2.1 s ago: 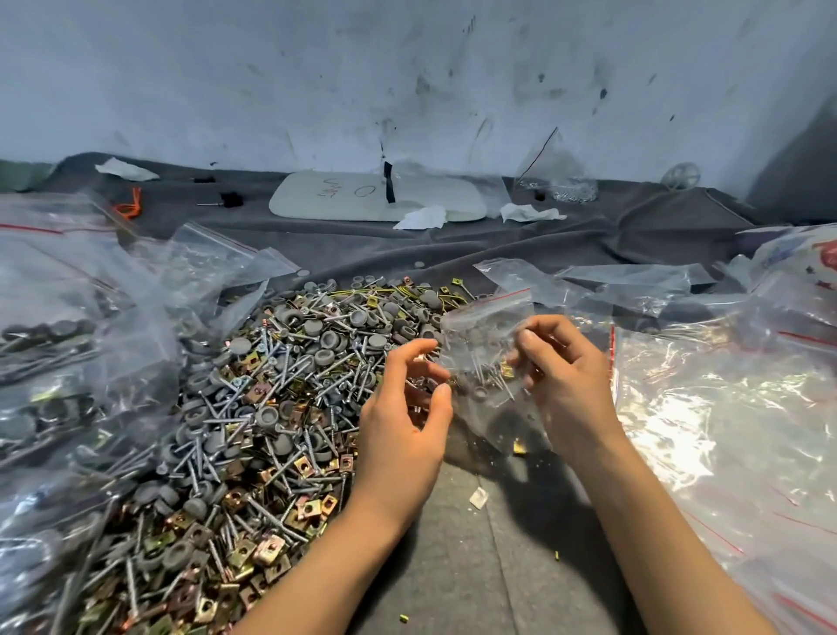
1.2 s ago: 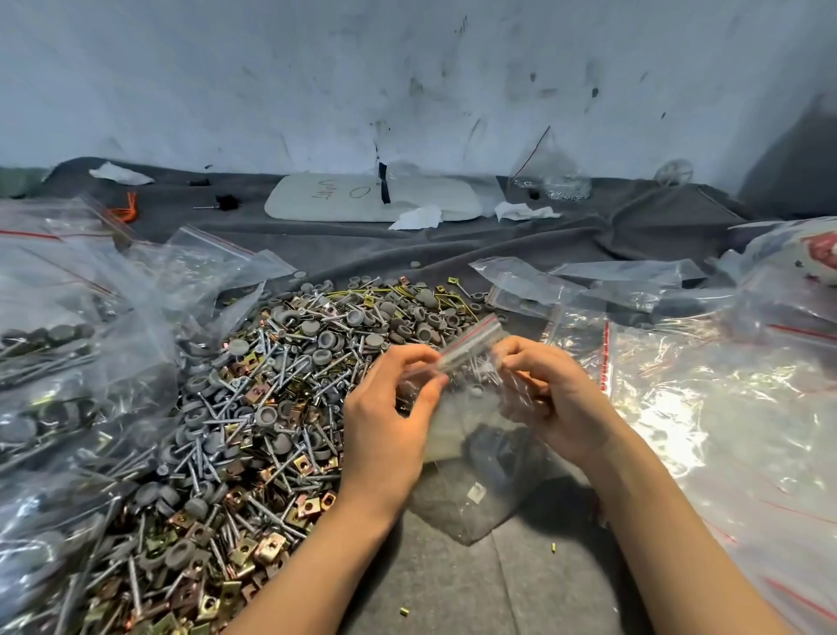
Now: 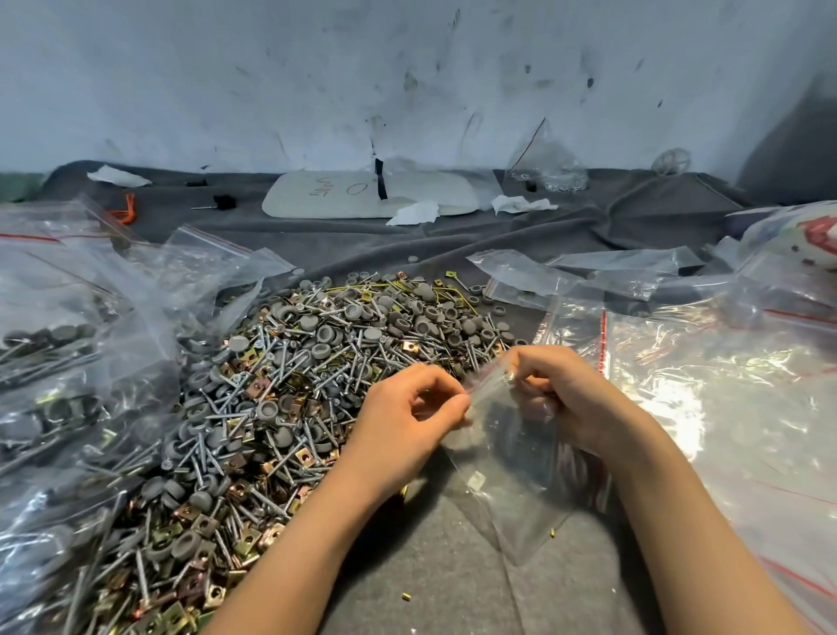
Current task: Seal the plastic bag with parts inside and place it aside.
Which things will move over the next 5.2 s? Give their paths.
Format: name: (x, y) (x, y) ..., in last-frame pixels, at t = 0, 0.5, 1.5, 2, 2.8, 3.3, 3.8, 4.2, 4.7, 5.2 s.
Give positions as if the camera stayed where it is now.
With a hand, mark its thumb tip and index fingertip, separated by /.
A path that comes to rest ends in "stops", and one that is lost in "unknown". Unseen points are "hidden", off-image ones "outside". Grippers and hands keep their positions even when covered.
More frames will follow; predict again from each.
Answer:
small clear zip bag with red seal: (510, 456) (509, 443) (481, 438) (462, 424) (481, 408) (449, 379) (446, 379) (474, 394) (472, 374) (442, 363)
brass square nut: hidden hidden hidden hidden hidden (527, 369) (498, 356) (465, 341) hidden hidden
left hand: (464, 398)/(463, 404) (468, 398)/(469, 405) (448, 383)/(453, 398) (426, 363)/(435, 359) (466, 393)/(466, 383) (424, 356)/(427, 353) (411, 351)/(421, 348) (452, 392)/(458, 377) (451, 374)/(456, 368) (421, 353)/(427, 345)
right hand: (512, 379)/(511, 378) (510, 376)/(515, 375) (520, 342)/(504, 338) (501, 457)/(508, 428) (484, 325)/(494, 310) (522, 367)/(513, 358) (517, 322)/(527, 317) (462, 338)/(466, 328) (510, 306)/(499, 298) (525, 336)/(512, 315)

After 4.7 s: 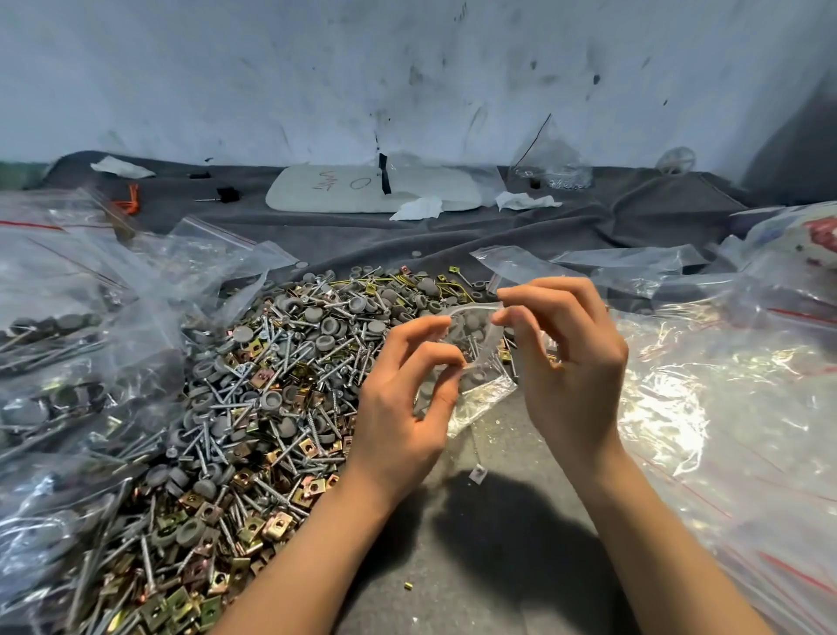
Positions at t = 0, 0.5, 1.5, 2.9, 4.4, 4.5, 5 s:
small clear zip bag with red seal: (476, 367) (446, 356) (477, 410) (424, 327) (455, 354) stops
left hand: (455, 367)/(460, 361) (425, 345)/(431, 337) (446, 377)/(463, 364) (385, 333)/(396, 315) (440, 354)/(446, 338) stops
right hand: (515, 300)/(504, 291) (528, 331)/(515, 310) (514, 298)/(511, 299) (528, 353)/(520, 334) (484, 369)/(484, 341) (489, 379)/(484, 344) (496, 378)/(494, 344)

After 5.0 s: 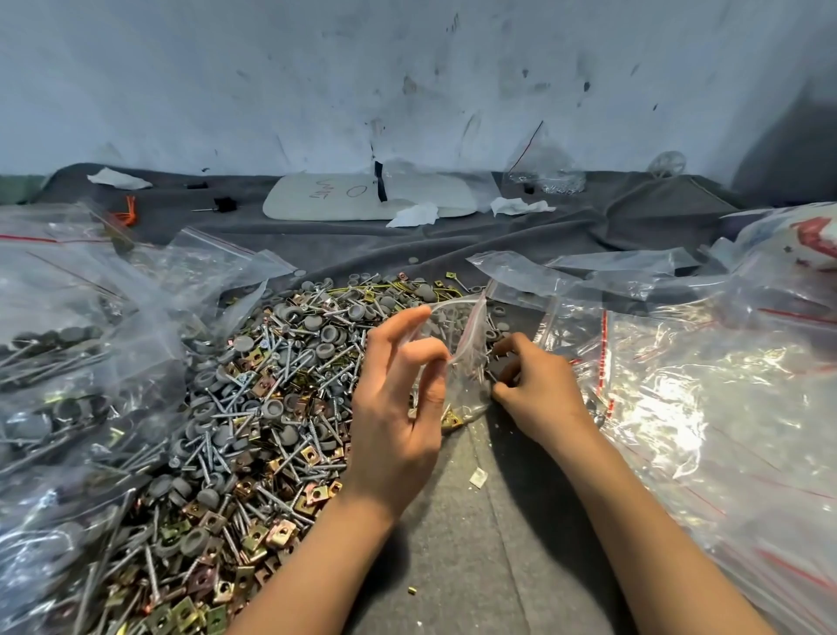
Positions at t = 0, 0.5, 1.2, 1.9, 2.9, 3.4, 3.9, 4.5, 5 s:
small clear zip bag with red seal: (459, 364) (477, 370) (438, 358) (432, 360) (475, 367) (443, 358) (469, 364) (462, 363) (454, 363)
left hand: (441, 361)/(450, 345) (478, 383)/(485, 373) (416, 347)/(422, 336) (394, 340)/(402, 328) (472, 384)/(476, 377) (411, 344)/(425, 340) (453, 374)/(467, 359) (447, 370)/(457, 355) (433, 361)/(443, 347)
right hand: (495, 383)/(492, 348) (516, 314)/(545, 277) (472, 375)/(470, 363) (495, 360)/(496, 361) (514, 312)/(504, 291) (490, 368)/(496, 365) (543, 297)/(538, 293) (540, 312)/(540, 275) (522, 357)/(521, 335)

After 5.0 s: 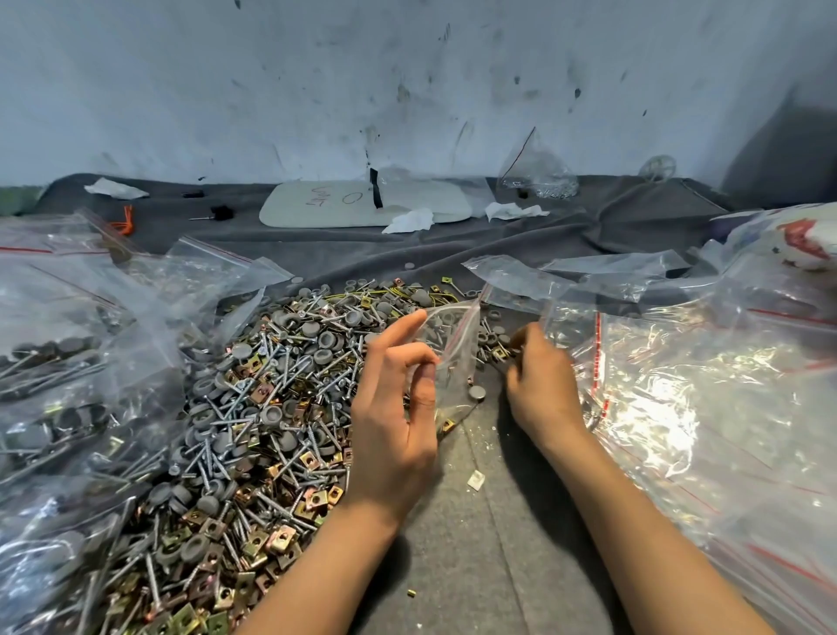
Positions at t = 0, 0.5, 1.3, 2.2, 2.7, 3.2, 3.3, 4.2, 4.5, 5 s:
small clear zip bag with red seal: (450, 367) (468, 374) (448, 363) (462, 380) (442, 363) (434, 386) (450, 412) (426, 384) (458, 394) (428, 386)
grey plastic cap: (477, 393) (477, 393) (477, 393) (477, 393) (477, 393) hidden hidden hidden (482, 314) hidden
left hand: (428, 365)/(439, 351) (451, 379)/(460, 366) (426, 366)/(436, 351) (454, 378)/(459, 368) (424, 348)/(432, 341) (417, 330)/(425, 322) (439, 363)/(447, 350) (399, 372)/(409, 355) (439, 405)/(451, 383) (398, 374)/(412, 367)
right hand: (517, 360)/(516, 338) (492, 321)/(512, 273) (477, 364)/(467, 355) (483, 326)/(467, 329) (505, 335)/(491, 317) (475, 354)/(476, 345) (500, 323)/(503, 306) (456, 372)/(453, 367) (486, 314)/(492, 310) (433, 287)/(429, 294)

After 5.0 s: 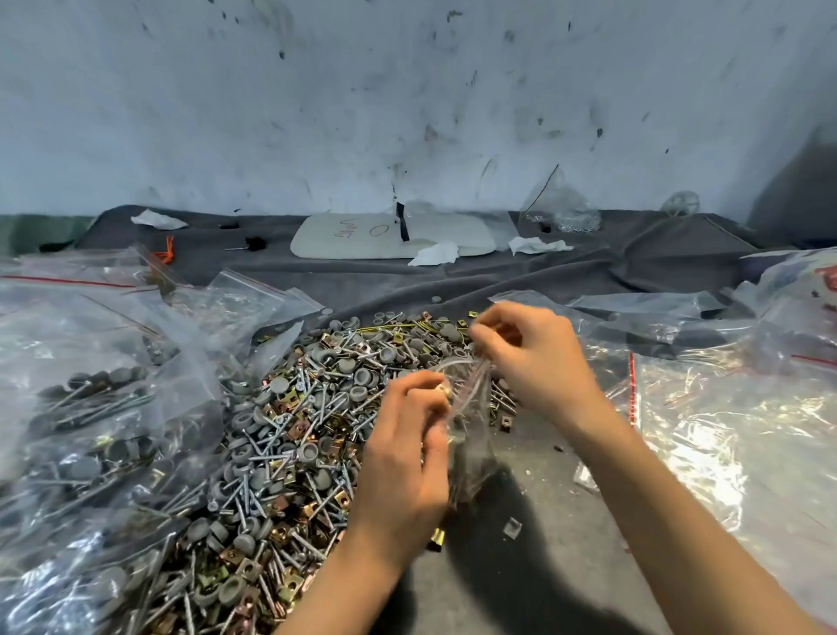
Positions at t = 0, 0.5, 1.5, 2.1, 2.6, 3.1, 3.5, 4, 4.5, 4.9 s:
small clear zip bag with red seal: (467, 429) (445, 422) stops
left hand: (438, 417)/(451, 409) (413, 399)/(423, 393) (413, 401)/(424, 382) stops
right hand: (470, 329)/(465, 335) (450, 345)/(439, 341) (460, 351)/(455, 344) (415, 340)/(411, 325) (466, 364)/(460, 359) (442, 300)/(448, 294) (458, 296)/(456, 295) (476, 387)/(486, 366) (482, 388)/(485, 375) (500, 355)/(496, 343)

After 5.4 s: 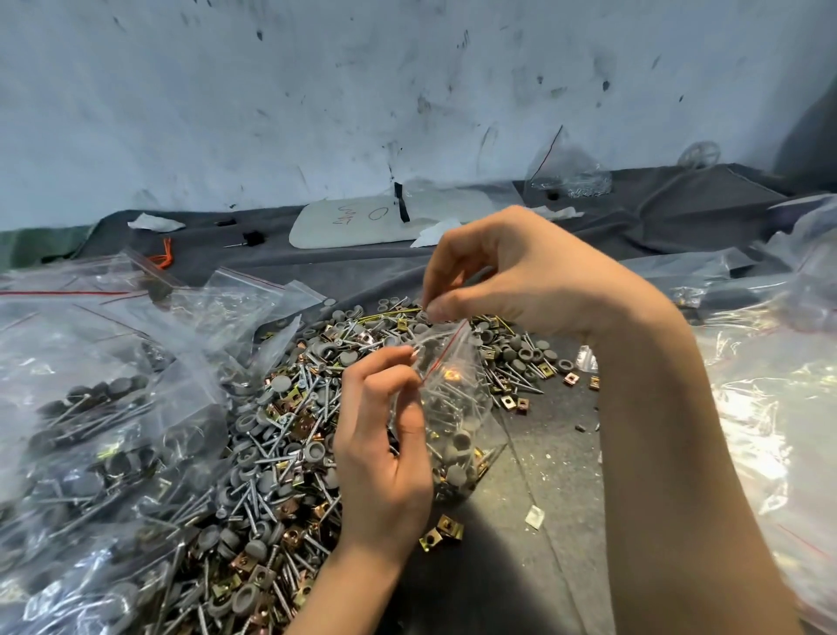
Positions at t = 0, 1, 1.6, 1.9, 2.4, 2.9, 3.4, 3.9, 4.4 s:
small clear zip bag with red seal: (456, 408) (456, 408) (454, 414) (455, 414) (457, 420) (460, 420) (463, 406) (463, 408) (484, 403)
left hand: (411, 391)/(420, 370) (418, 391)/(419, 366) (407, 378)/(414, 356) (394, 377)/(383, 341) (402, 380)/(387, 338) (413, 381)/(389, 339) (418, 379)/(409, 352) (413, 378)/(421, 373) (435, 388)/(447, 388)
right hand: (424, 318)/(424, 306) (424, 313)/(424, 292) (455, 361)/(447, 344) (448, 366)/(443, 344) (425, 373)/(417, 358) (415, 364)/(416, 366) (422, 324)/(424, 340) (427, 333)/(421, 340) (460, 330)/(437, 359)

